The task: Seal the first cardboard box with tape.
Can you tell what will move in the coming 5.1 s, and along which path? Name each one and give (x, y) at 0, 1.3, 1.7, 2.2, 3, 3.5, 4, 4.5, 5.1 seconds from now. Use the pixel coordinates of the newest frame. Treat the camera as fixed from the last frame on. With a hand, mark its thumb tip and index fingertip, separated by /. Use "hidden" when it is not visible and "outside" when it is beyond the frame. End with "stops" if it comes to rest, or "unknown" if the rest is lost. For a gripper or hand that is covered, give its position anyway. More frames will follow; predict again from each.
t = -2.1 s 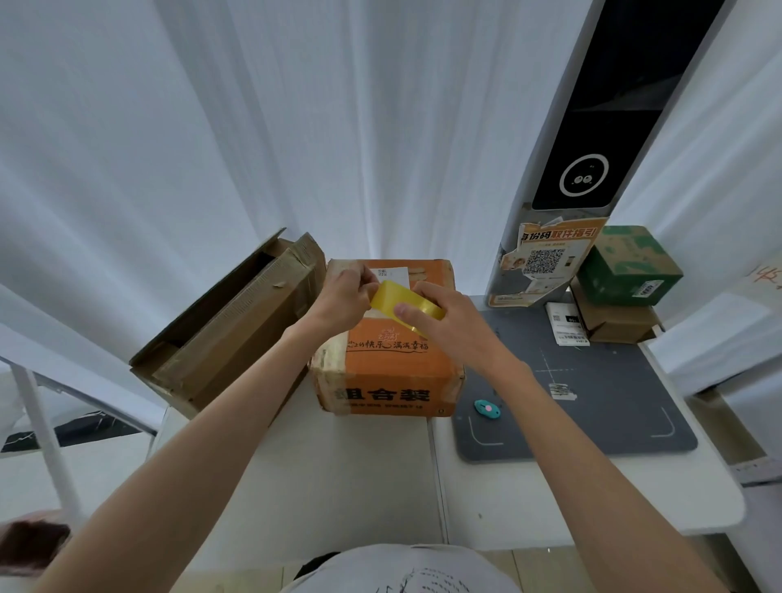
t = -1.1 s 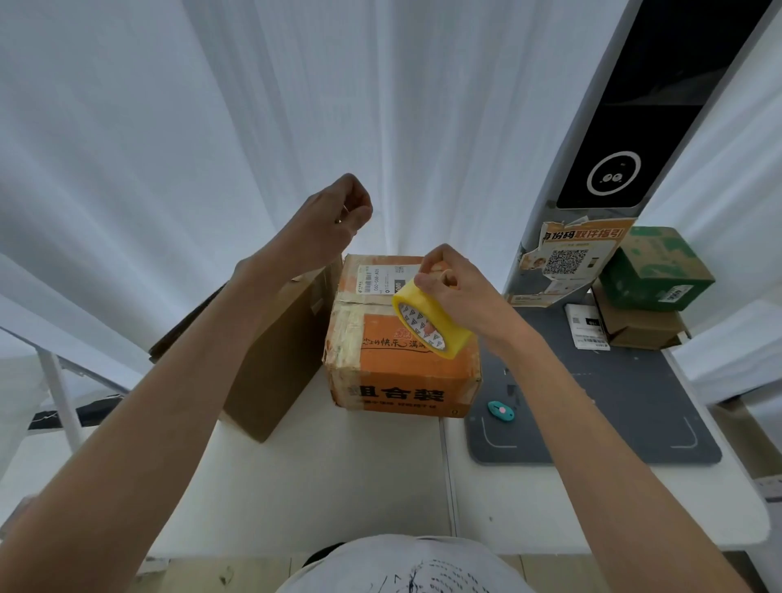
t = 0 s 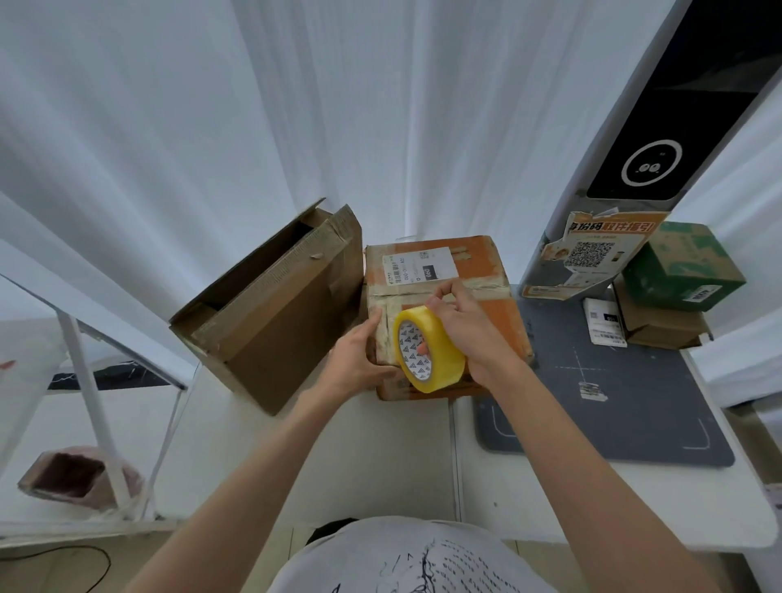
yellow tape roll: (428, 350) (407, 390) (408, 392) (401, 378) (394, 365) (394, 414) (398, 449) (401, 372) (393, 362)
left hand: (399, 372)/(376, 305) (391, 283)/(387, 283) (388, 296)/(382, 292) (386, 293)/(383, 290) (388, 294)/(385, 289) (385, 312)/(381, 309) (388, 336)/(384, 332) (389, 290)/(385, 287) (388, 296)/(376, 288)
right hand: (429, 294)/(431, 302) (395, 381)/(390, 378) (390, 362)/(384, 379) (386, 345)/(380, 358) (380, 333)/(376, 335) (382, 391)/(371, 389) (387, 426)/(378, 424) (389, 336)/(380, 339) (380, 326)/(376, 331)

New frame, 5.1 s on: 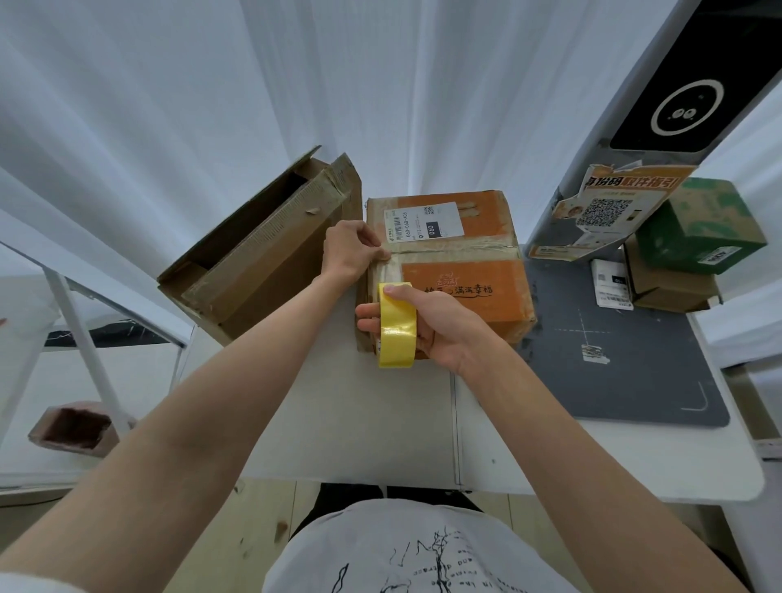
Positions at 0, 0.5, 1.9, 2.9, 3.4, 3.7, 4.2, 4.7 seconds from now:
yellow tape roll: (397, 325) (396, 323) (389, 372) (397, 380) (399, 385) (406, 404) (398, 386) (398, 387)
left hand: (391, 255)/(378, 247) (390, 255)/(389, 258) (403, 283)/(383, 266) (411, 333)/(402, 262) (408, 330)/(403, 261) (409, 329)/(404, 261) (409, 336)/(405, 260) (405, 346)/(398, 261)
right hand: (384, 288)/(379, 292) (390, 284)/(370, 311) (386, 366)/(368, 374) (394, 358)/(375, 383) (389, 386)/(378, 388) (395, 377)/(384, 406) (394, 369)/(387, 379) (486, 351)/(510, 349)

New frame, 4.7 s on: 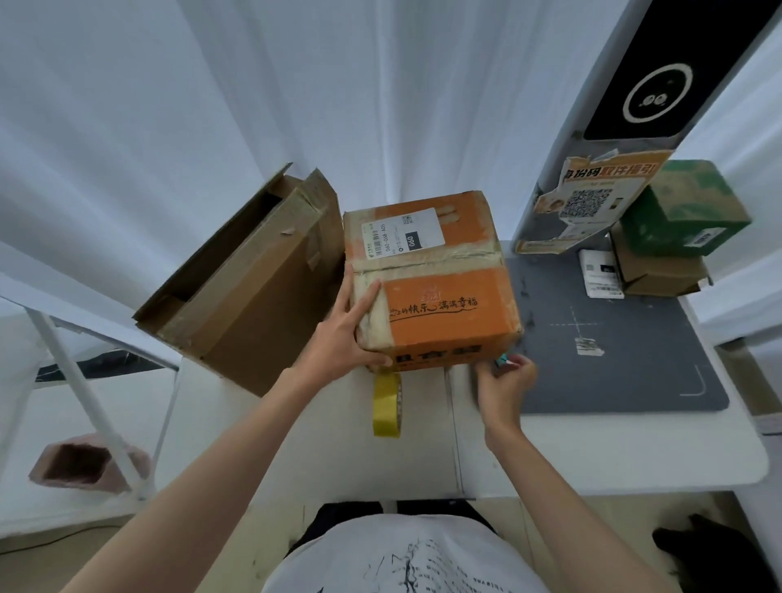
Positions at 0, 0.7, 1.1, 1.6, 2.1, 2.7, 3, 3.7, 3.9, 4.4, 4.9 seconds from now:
yellow tape roll: (387, 405) (402, 424) (385, 394) (383, 332) (373, 325) (373, 298) (385, 343) (379, 353) (377, 354) (380, 350) (425, 300)
orange cardboard box: (430, 281) (450, 291) (452, 297) (449, 280) (443, 273) (440, 263) (440, 262) (438, 262) (436, 262) (440, 259) (428, 237)
left hand: (392, 361)/(378, 276) (406, 313)/(365, 256) (388, 245)/(377, 272) (381, 212)/(363, 261) (380, 219)/(340, 225) (375, 204)/(342, 218) (366, 201)/(340, 217) (364, 199)/(337, 198) (413, 217)/(355, 199) (406, 299)/(409, 193) (403, 226)/(374, 189)
right hand: (475, 358)/(500, 354) (507, 294)/(532, 279) (509, 244)/(536, 254) (489, 207)/(534, 213) (394, 262)/(398, 282) (373, 330)/(364, 302) (381, 362)/(372, 344) (372, 375)/(364, 353) (369, 382)/(362, 359) (369, 380)/(365, 357) (406, 331)/(434, 292)

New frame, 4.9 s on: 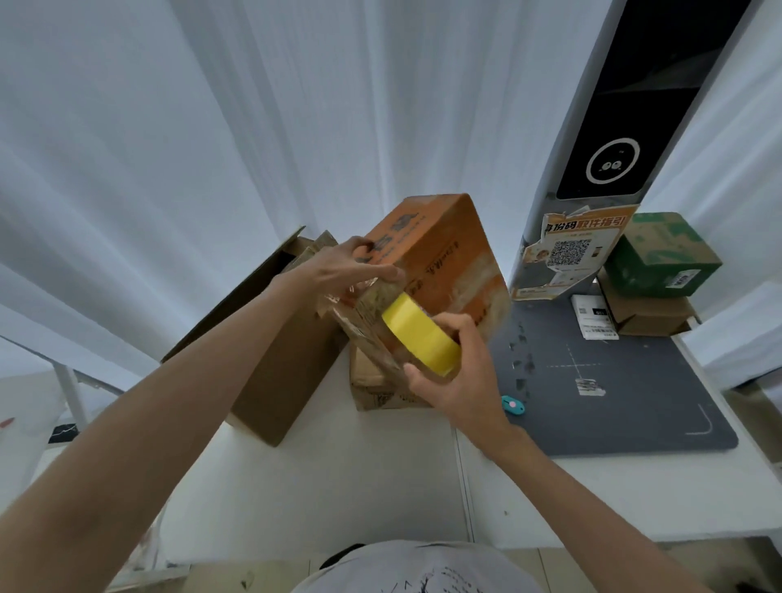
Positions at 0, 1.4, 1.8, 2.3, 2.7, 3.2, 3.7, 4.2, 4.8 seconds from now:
yellow tape roll: (422, 335) (451, 307) (431, 307) (430, 310) (423, 312) (403, 301) (462, 312) (508, 316) (514, 320)
orange cardboard box: (422, 281) (406, 312) (399, 320) (405, 319) stops
left hand: (401, 274)/(376, 244) (351, 309)/(362, 333) (339, 314)/(349, 334) (399, 366)/(353, 306) (390, 368)/(369, 317) (386, 370)/(368, 318) (385, 370)/(381, 323) stops
right hand: (405, 362)/(429, 328) (481, 309)/(458, 272) (445, 303)/(442, 274) (448, 307)/(449, 285) (449, 311)/(440, 284) (429, 298)/(419, 267) (493, 309)/(476, 282) (536, 313)/(503, 284) (537, 308)/(507, 278)

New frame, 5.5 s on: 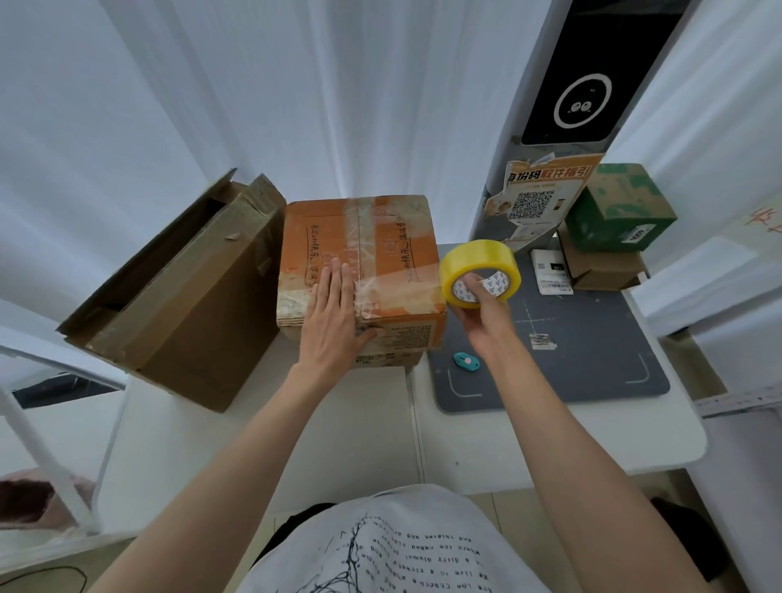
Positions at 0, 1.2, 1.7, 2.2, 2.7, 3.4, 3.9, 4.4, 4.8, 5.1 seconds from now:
yellow tape roll: (479, 274) (482, 292) (468, 239) (347, 203) (358, 216) (355, 218) (380, 215) (405, 218) (440, 240) (442, 242)
orange cardboard box: (360, 275) (363, 271) (363, 248) (369, 262) (355, 260) (343, 261) (343, 258) (340, 259) stops
left hand: (382, 327)/(340, 264) (400, 324)/(418, 278) (405, 289)/(401, 228) (368, 244)/(337, 220) (351, 275)/(312, 214) (356, 290)/(305, 210) (350, 291)/(300, 211) (348, 289)/(303, 213) (337, 290)/(298, 216) (339, 291)/(301, 216)
right hand: (460, 279)/(467, 273) (461, 293)/(432, 300) (447, 245)/(433, 256) (367, 204)/(397, 209) (381, 212)/(396, 216) (354, 228)/(383, 229) (397, 217)/(404, 227) (420, 224)/(418, 218) (452, 234)/(448, 225) (455, 237)/(453, 226)

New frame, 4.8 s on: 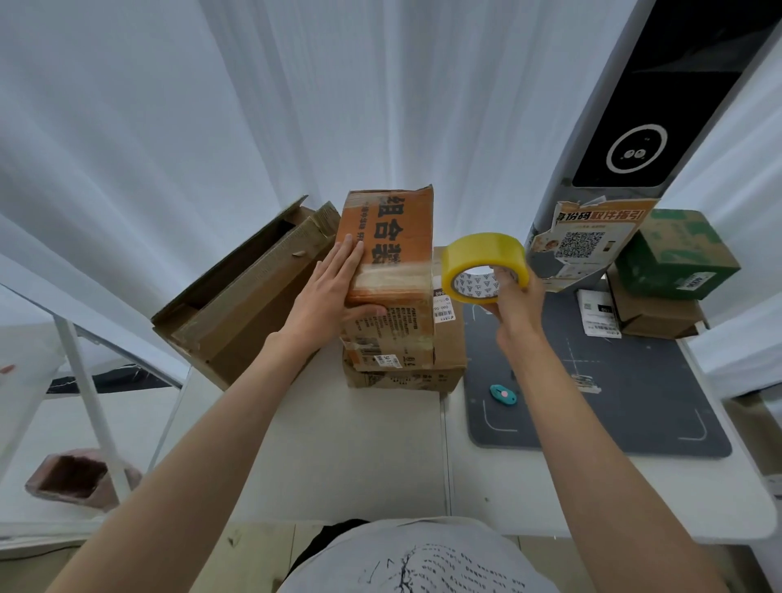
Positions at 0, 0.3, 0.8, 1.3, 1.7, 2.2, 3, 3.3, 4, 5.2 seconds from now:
yellow tape roll: (485, 269) (487, 272) (470, 288) (441, 278) (432, 272) (433, 288) (441, 316) (456, 285) (435, 302) (462, 300)
orange cardboard box: (387, 278) (388, 277) (386, 276) (371, 270) (366, 268) (368, 271) (363, 267) (374, 253) (411, 297) (412, 298)
left hand: (386, 307)/(358, 239) (388, 307)/(360, 239) (381, 306)/(374, 251) (357, 299)/(345, 246) (389, 261)/(336, 244) (373, 262)/(324, 236) (365, 262)/(319, 238) (348, 248)/(316, 234) (368, 304)/(361, 302) (426, 335)/(417, 291)
right hand: (498, 264)/(494, 256) (500, 267)/(499, 257) (446, 293)/(446, 292) (419, 279)/(422, 283) (415, 279)/(417, 274) (431, 296)/(429, 290) (422, 320)/(419, 320) (436, 288)/(440, 287) (444, 294)/(464, 302) (485, 298)/(480, 289)

